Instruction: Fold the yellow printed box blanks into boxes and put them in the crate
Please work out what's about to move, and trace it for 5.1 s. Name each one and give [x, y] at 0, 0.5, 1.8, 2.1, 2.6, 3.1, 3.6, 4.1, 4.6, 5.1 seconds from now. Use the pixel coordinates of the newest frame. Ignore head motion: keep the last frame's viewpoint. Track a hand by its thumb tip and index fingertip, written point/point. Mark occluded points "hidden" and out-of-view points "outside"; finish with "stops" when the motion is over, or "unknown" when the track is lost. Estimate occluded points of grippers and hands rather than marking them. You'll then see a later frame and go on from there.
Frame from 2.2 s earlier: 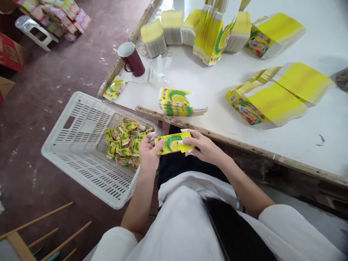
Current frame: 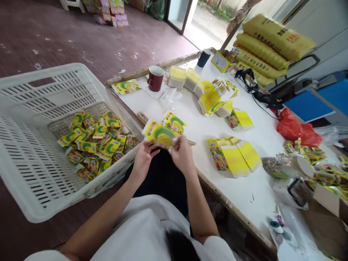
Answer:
yellow printed box: [162, 135] [150, 151] [163, 163] [165, 162] [164, 164] [161, 160] [162, 161] hidden hidden hidden
yellow printed box: hidden hidden hidden hidden hidden hidden hidden [175, 125] [178, 127] [143, 155]
right hand: [169, 149]/[173, 144] [153, 162]/[158, 156] [169, 157]/[159, 159] [179, 161]/[167, 153] [162, 169]/[162, 154] [165, 167]/[162, 162] [165, 165]/[167, 150] [183, 132]/[185, 130] [180, 137]/[186, 134] [145, 177]/[155, 163]

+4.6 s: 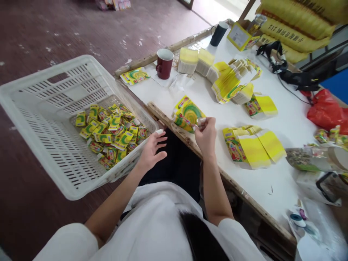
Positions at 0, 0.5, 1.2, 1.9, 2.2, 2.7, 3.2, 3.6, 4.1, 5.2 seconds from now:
yellow printed box: [190, 114] [156, 143] [175, 144] [169, 142] [166, 154] [177, 144] [179, 153] [182, 151] [178, 153] [182, 150]
left hand: [166, 150]/[162, 130] [150, 136]/[163, 140] [169, 141]/[172, 137] [164, 136]/[165, 135] [161, 146]/[156, 126] [180, 157]/[171, 136] [189, 164]/[176, 138] [186, 163]/[180, 143] [180, 162]/[178, 143] [180, 159]/[176, 142]
right hand: [193, 124]/[200, 121] [159, 164]/[169, 151] [182, 148]/[181, 147] [177, 150]/[178, 150] [184, 153]/[176, 154] [185, 155]/[193, 148] [187, 145]/[174, 149] [192, 147]/[183, 139] [176, 158]/[175, 142] [189, 154]/[193, 136]

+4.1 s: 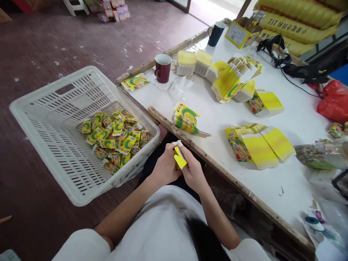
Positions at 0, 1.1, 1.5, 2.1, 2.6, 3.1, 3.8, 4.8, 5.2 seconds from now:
yellow printed box: [179, 157] [183, 153] [149, 134] hidden hidden hidden hidden hidden hidden
yellow printed box: hidden hidden hidden [189, 117] [188, 115] [159, 151] [169, 151] [178, 151] [181, 161]
left hand: [182, 165]/[179, 146] [182, 162]/[178, 146] [159, 146]/[147, 137] [161, 142]/[160, 141] [165, 149]/[166, 149] [145, 147]/[164, 140] [158, 148]/[166, 143] [182, 164]/[174, 144] [182, 169]/[177, 151]
right hand: [178, 162]/[176, 146] [190, 157]/[194, 139] [188, 146]/[194, 129] [196, 126]/[199, 124] [190, 123]/[199, 119] [165, 164]/[171, 161] [173, 161]/[179, 155] [184, 159]/[191, 153] [187, 150]/[181, 154]

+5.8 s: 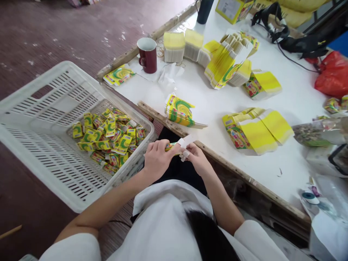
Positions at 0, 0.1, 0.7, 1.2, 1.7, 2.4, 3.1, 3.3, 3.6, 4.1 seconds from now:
yellow printed box: [177, 146] [177, 146] [179, 151] [175, 150] [180, 156] [181, 154] [179, 154] [174, 154] [176, 153] [162, 148]
left hand: [172, 149]/[179, 144] [173, 149]/[180, 145] [171, 154]/[181, 148] [172, 156]/[168, 142] [175, 165]/[177, 150] [175, 163]/[176, 150] [175, 162]/[174, 145] [173, 161]/[172, 147] [175, 162]/[174, 145] [162, 154]/[154, 139]
right hand: [179, 151]/[183, 151] [179, 151]/[184, 152] [184, 154]/[184, 154] [184, 154]/[179, 152] [182, 154]/[168, 148] [184, 151]/[174, 148] [184, 154]/[184, 137] [180, 158]/[177, 144] [181, 160]/[177, 154] [173, 150]/[178, 131]

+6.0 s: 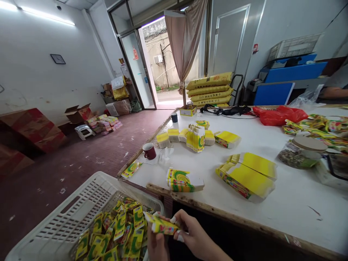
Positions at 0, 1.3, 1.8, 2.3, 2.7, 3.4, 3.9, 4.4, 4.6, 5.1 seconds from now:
yellow printed box: [162, 225] [179, 233] [189, 232] [182, 230] [178, 233] [160, 227] hidden hidden hidden hidden
yellow printed box: hidden hidden hidden hidden hidden hidden [179, 177] [179, 179] [156, 224] [160, 222]
left hand: [160, 225]/[165, 216] [185, 236]/[164, 217] [194, 243]/[186, 225] [184, 244]/[176, 222] [182, 248]/[177, 223] [163, 233]/[151, 219] [162, 227]/[152, 218] [168, 231]/[161, 219] [152, 227]/[163, 208] [151, 227]/[159, 220]
right hand: [176, 241]/[175, 231] [181, 218]/[177, 233] [183, 227]/[173, 218] [185, 227]/[172, 217] [191, 237]/[179, 235] [180, 215]/[175, 192] [187, 184]/[187, 180] [189, 184]/[186, 179] [178, 224]/[176, 218] [174, 239]/[176, 224]

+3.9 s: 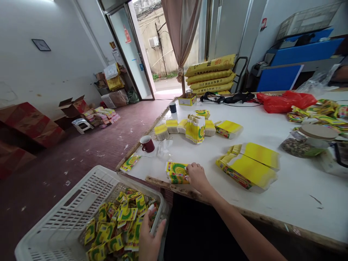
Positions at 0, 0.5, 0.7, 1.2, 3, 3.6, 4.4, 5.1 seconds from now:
yellow printed box: [178, 170] [178, 172] [155, 217] [159, 215] [179, 220] [181, 222] [179, 222] hidden
left hand: [162, 218]/[153, 209] [168, 223]/[161, 210] [151, 222]/[162, 200] [150, 221]/[158, 212] unknown
right hand: [187, 176]/[187, 172] [189, 176]/[186, 171] [178, 216]/[176, 211] [173, 231]/[175, 217] [190, 209]/[175, 207] [184, 221]/[171, 208] [189, 230]/[181, 227] [185, 192]/[183, 187]

